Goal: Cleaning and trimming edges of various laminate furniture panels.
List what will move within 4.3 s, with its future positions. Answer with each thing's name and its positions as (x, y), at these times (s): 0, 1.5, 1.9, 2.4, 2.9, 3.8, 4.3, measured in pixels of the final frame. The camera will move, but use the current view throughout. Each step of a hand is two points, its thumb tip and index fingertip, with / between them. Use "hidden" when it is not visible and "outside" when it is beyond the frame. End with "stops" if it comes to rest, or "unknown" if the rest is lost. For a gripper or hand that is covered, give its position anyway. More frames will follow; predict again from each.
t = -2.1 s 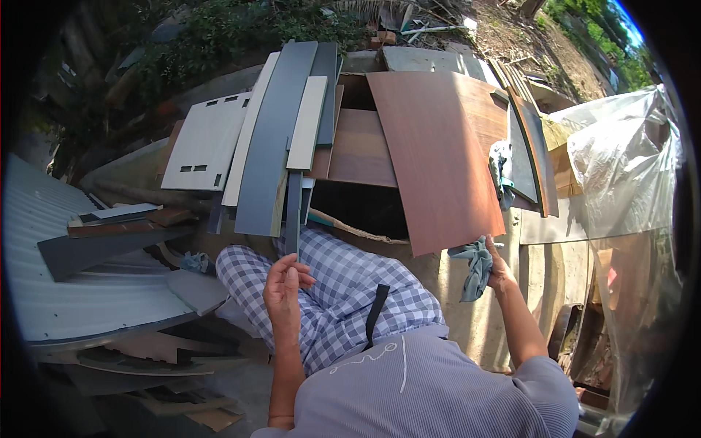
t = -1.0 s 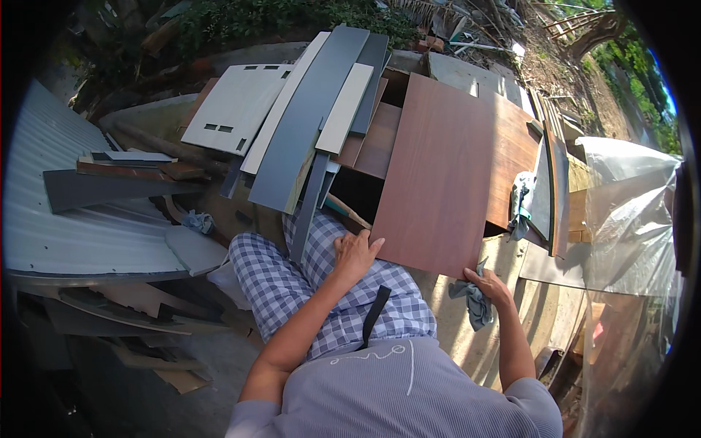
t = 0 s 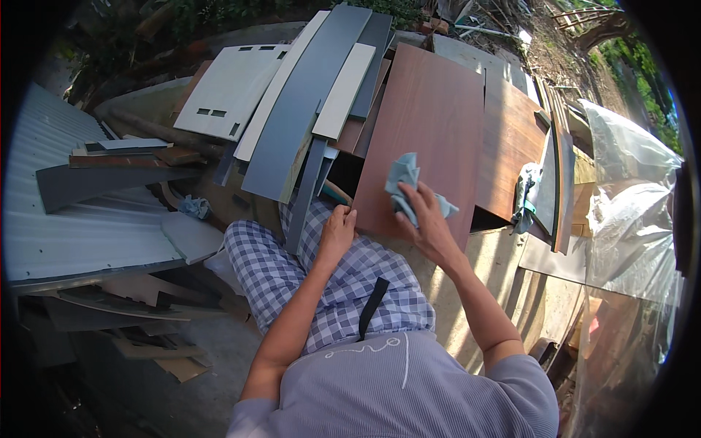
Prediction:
light blue wiping cloth: (410, 188) (425, 92) (499, 177) (509, 116) (484, 84) (483, 272) (483, 243)
left hand: (353, 212)/(347, 213) (345, 222)/(340, 223) (349, 219)/(344, 220) (351, 221)/(345, 223) (349, 225)/(342, 226) (385, 246)/(380, 208) (406, 248)/(409, 201)
right hand: (406, 216)/(407, 194) (430, 107)/(432, 97) (491, 191)/(496, 178) (494, 105)/(497, 99) (469, 71)/(471, 66) (485, 249)/(484, 246) (476, 217)/(469, 226)

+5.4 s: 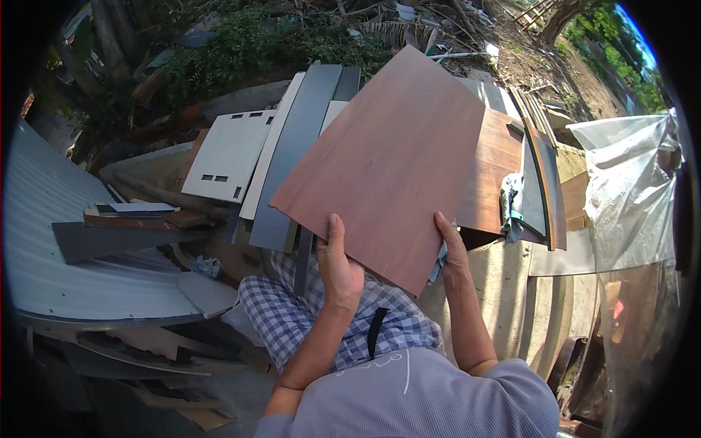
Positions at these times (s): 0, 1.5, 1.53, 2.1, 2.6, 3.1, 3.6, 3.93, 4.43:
large reddish-brown laminate panel: (386, 170) (405, 181) (405, 181) (404, 181) (411, 183) stops
light blue wiping cloth: (439, 261) (388, 147) (391, 138) (438, 127) (409, 276) (470, 216) (435, 204) (441, 163) (463, 104)
left hand: (335, 219)/(337, 205) (388, 264)/(399, 275) (389, 265)/(399, 276) (388, 266)/(398, 281) (385, 263)/(393, 274) (380, 261)/(389, 280) (381, 260)/(388, 278) (374, 266)/(384, 281) (314, 295)/(329, 302)
right hand: (439, 214)/(428, 211) (386, 160)/(380, 152) (388, 149)/(383, 141) (447, 141)/(448, 133) (436, 291)/(433, 283) (466, 205)/(464, 206) (431, 233)/(428, 189) (451, 177)/(454, 163) (469, 102)/(474, 106)

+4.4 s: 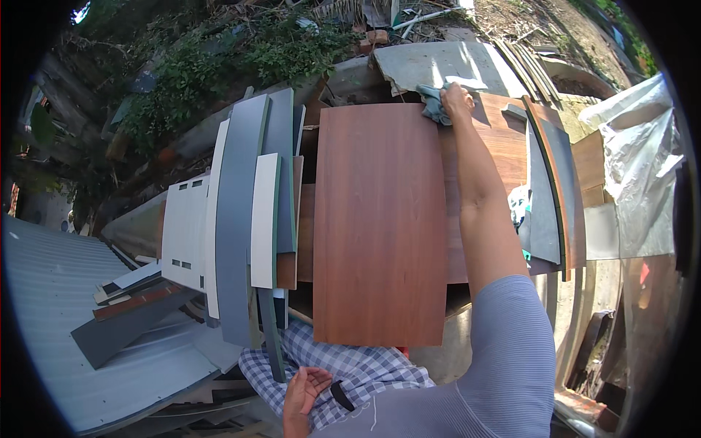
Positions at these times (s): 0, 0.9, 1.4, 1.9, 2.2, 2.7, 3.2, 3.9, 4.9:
light blue wiping cloth: (438, 104) hidden hidden hidden hidden hidden hidden (529, 181) (529, 181)
left hand: (301, 367)/(318, 369) (286, 408)/(293, 409) (323, 406)/(327, 404) (355, 409)/(360, 407) (345, 405)/(350, 403) (333, 399)/(338, 395) (344, 408)/(349, 405) (217, 350)/(216, 345) (233, 347)/(227, 343)
right hand: (450, 88)/(457, 91) (449, 156)/(441, 131) (357, 288)/(343, 263) (329, 262)/(323, 231) (325, 254)/(327, 224) (322, 258)/(324, 231) (323, 270)/(324, 243) (452, 300)/(452, 291) (536, 232)/(546, 225)

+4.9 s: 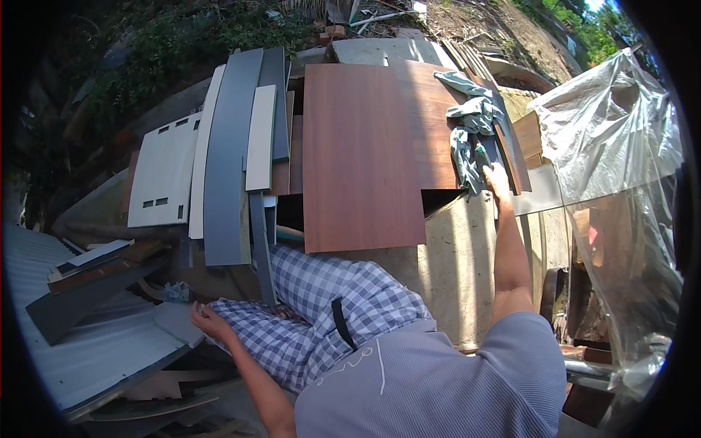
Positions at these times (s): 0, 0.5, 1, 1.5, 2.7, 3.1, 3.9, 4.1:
pale patterned rag: (466, 157) (466, 157) (466, 157) (459, 161) (451, 131) stops
green and black utility knife: (483, 159) (462, 194) (302, 254) (313, 274) (349, 208) (338, 208) (362, 198) (316, 254)
short cream laminate strip: (261, 137) (261, 137) (261, 137) (261, 137) (261, 137) (250, 145) (288, 222) (292, 237)
left hand: (201, 311)/(193, 309) (197, 316)/(189, 313) (313, 258)/(321, 249) (314, 272)/(320, 263) (318, 264)/(316, 256) (264, 202)/(244, 180) (269, 270)/(257, 258) (282, 285)/(269, 271)
right hand: (475, 165)/(482, 161) (477, 194)/(457, 192) (331, 267)/(318, 244) (454, 147)/(451, 129) (356, 233)/(359, 198) (342, 232)/(339, 219) (366, 226)/(366, 197) (345, 274)/(324, 246)

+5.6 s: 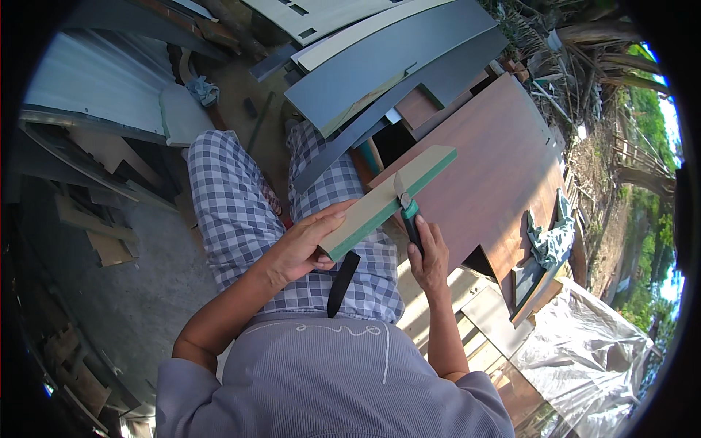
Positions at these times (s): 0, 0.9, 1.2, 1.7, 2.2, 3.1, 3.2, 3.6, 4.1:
green and black utility knife: (410, 216) (471, 225) (524, 226) (526, 233) (482, 209) (446, 163) (408, 137) (212, 207) (469, 103)
short cream laminate strip: (389, 201) (441, 223) (508, 221) (510, 218) stops
long cream laminate strip: (367, 28) (367, 28) (367, 28) (367, 28) (375, 12) (223, 40) (196, 77) (126, 159) (238, 108)
left hand: (339, 212)/(358, 205) (383, 257)/(386, 228) (331, 216)/(338, 194) (277, 139)/(288, 136) (324, 57)/(316, 74) (128, 119)/(144, 99) (130, 151)/(143, 125) (158, 204)/(156, 165) (154, 207)/(153, 176)
right hand: (407, 245)/(416, 215) (463, 217)/(456, 213) (520, 218)/(515, 220) (528, 217)/(525, 225) (467, 209)/(471, 205) (416, 168)/(419, 164) (369, 151)/(382, 137) (248, 250)/(205, 192) (466, 113)/(473, 94)

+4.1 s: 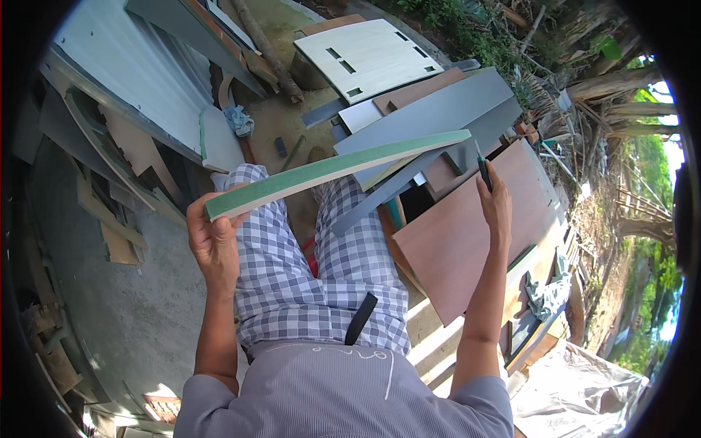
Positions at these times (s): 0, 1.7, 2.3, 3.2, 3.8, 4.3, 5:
green and black utility knife: (483, 170) (478, 211) (501, 290) (512, 284) (514, 276) (471, 228) (452, 206)
long cream laminate strip: (342, 166) (377, 213) (535, 284) (518, 285) (523, 289) stops
long blue-grey laminate panel: (425, 120) (425, 120) (425, 120) (425, 120) (425, 123) (416, 126) (396, 162)
left hand: (218, 222)/(215, 195) (273, 264)/(293, 260) (435, 310)/(440, 289) (319, 221)/(326, 217) (362, 145)/(369, 149) (360, 148)/(368, 143) (305, 203)/(321, 198)
right hand: (479, 179)/(487, 162) (480, 203)/(474, 197) (494, 279)/(500, 277) (503, 283)/(518, 282) (503, 281)/(512, 280) (459, 232)/(466, 222) (440, 216)/(453, 202)

